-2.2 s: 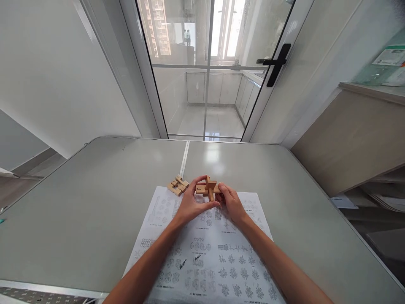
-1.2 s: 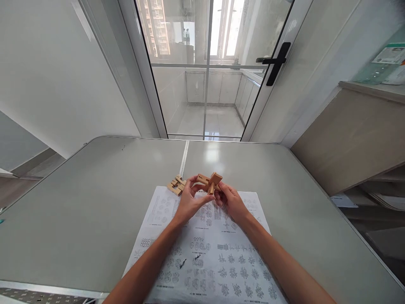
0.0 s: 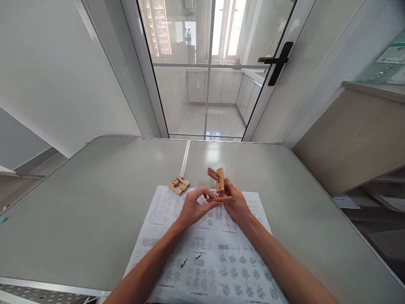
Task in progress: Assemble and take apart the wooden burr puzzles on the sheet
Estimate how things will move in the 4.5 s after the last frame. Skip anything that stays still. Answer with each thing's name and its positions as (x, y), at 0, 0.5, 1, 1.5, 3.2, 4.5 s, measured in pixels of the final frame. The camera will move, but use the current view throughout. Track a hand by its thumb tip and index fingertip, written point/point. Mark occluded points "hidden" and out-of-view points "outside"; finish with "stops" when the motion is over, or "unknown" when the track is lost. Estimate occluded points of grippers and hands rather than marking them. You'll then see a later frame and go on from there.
flat slotted brown wooden piece: (219, 199) (202, 189) (204, 189) hidden (187, 190) (187, 190)
flat slotted brown wooden piece: (214, 175) (224, 169) (221, 170) (211, 177) (207, 190) (208, 191)
flat slotted brown wooden piece: (220, 180) (227, 177) (225, 178) (218, 182) (214, 195) (218, 196)
left hand: (222, 202)/(215, 201) (201, 186)/(202, 182) (206, 194)/(211, 190) (202, 191)/(204, 179) (204, 184)/(214, 177) (202, 182)/(214, 175)
right hand: (226, 178)/(223, 189) (232, 176)/(230, 184) (229, 177)/(228, 184) (224, 179)/(222, 189) (220, 193)/(210, 188) (218, 193)/(213, 186)

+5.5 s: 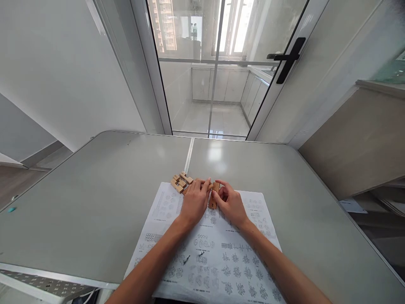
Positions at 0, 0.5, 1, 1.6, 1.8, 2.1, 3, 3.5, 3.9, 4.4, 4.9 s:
flat slotted brown wooden piece: (214, 196) (213, 197) (211, 194) (208, 191) stops
left hand: (209, 190)/(212, 179) (206, 188)/(208, 179) (214, 193)/(214, 189) (209, 193)/(211, 192) (211, 194)/(213, 194) (211, 194)/(214, 194) (212, 194)/(215, 193) (212, 194)/(215, 194) (206, 186)/(208, 184) (193, 181)/(185, 168) (190, 181)/(185, 178)
right hand: (213, 191)/(213, 183) (214, 191)/(213, 185) (215, 193)/(210, 191) (214, 194)/(210, 191) (215, 194)/(210, 193) (215, 194)/(210, 194) stops

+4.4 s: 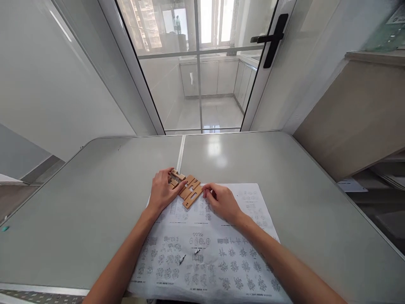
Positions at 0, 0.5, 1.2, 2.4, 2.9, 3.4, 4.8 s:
flat slotted brown wooden piece: (186, 182) (186, 182) (186, 182) hidden (172, 177) (156, 188) (156, 188)
flat slotted brown wooden piece: (190, 189) (190, 189) hidden hidden (178, 180) (165, 183) (165, 183)
flat slotted brown wooden piece: (193, 197) (193, 197) hidden (189, 189) (178, 187) (160, 189) (160, 189)
light wooden burr puzzle bundle: (175, 179) (174, 183) (193, 197) (203, 207) (203, 209) (204, 206) (191, 192)
light notched wooden stick: hidden hidden hidden (195, 213) (192, 212) (193, 213) (206, 185)
left hand: (185, 180)/(176, 169) (182, 181)/(177, 178) (203, 204)/(197, 189) (195, 194)/(200, 185) (181, 186)/(184, 177) (195, 204)/(191, 198) (198, 201)/(194, 182)
right hand: (208, 191)/(202, 193) (208, 193)/(202, 194) (208, 187)/(204, 188) (197, 205)/(196, 198) (197, 204)/(197, 201) (199, 199)/(201, 198) (209, 190)/(208, 186)

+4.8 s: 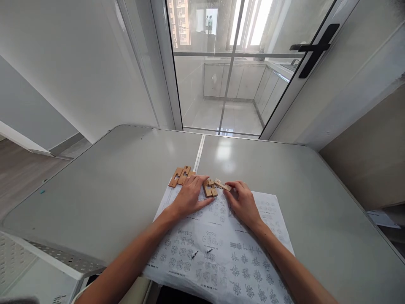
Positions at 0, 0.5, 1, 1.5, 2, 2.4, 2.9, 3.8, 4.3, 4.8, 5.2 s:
light notched wooden stick: (222, 185) (221, 183) (217, 187) (218, 188) (217, 189) (216, 190) (217, 190) (215, 188) (215, 190) stops
right hand: (226, 190)/(225, 186) (226, 188)/(224, 183) (226, 187)/(220, 184) (224, 191)/(222, 186) (224, 192)/(224, 190) (225, 194)/(224, 192) (223, 194)/(221, 189) (224, 194)/(222, 189) (224, 194)/(220, 189) (224, 193)/(221, 186) (223, 193)/(219, 192)

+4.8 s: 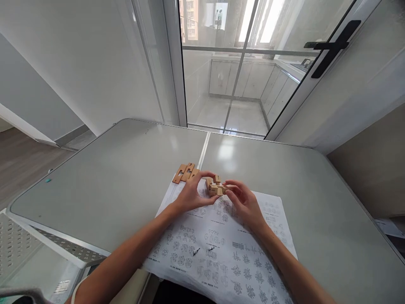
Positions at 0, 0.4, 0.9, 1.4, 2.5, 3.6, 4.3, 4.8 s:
light wooden burr puzzle bundle: (216, 187) (215, 188) (220, 196) (222, 192) (207, 175) (211, 177) stops
light notched wooden stick: hidden hidden hidden (232, 187) (212, 192) (231, 185) (229, 187) (226, 187)
left hand: (218, 197)/(215, 177) (218, 198)/(216, 178) (221, 206)/(223, 185) (223, 201)/(218, 189) (207, 170)/(208, 176) (213, 179)/(215, 174) (213, 180)/(218, 171) (211, 179)/(215, 170)
right hand: (228, 191)/(225, 184) (228, 192)/(222, 190) (229, 189)/(221, 191) (229, 192)/(226, 191) (217, 204)/(214, 197) (237, 185)/(232, 180) (233, 188)/(223, 181) (230, 186)/(221, 188)

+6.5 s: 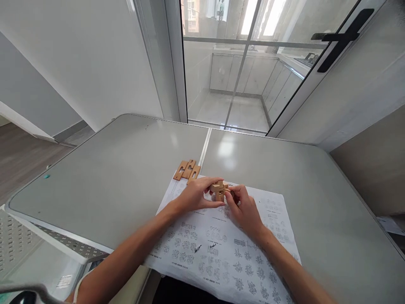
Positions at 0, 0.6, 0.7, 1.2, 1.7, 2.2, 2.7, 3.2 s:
light wooden burr puzzle bundle: (219, 191) (219, 191) (219, 188) (221, 191) (221, 192) (221, 188) (222, 191) (228, 183)
left hand: (224, 205)/(225, 182) (224, 204)/(225, 181) (223, 196)/(224, 180) (220, 188)/(225, 181) (225, 204)/(228, 184) (227, 205)/(228, 179) (225, 205)/(230, 182) (223, 193)/(222, 168)
right hand: (227, 194)/(229, 193) (227, 195)/(228, 192) (227, 195)/(229, 192) (225, 195)/(228, 193) (225, 197)/(228, 195) (232, 188)/(227, 187) (231, 187)/(227, 195) (234, 185)/(227, 190)

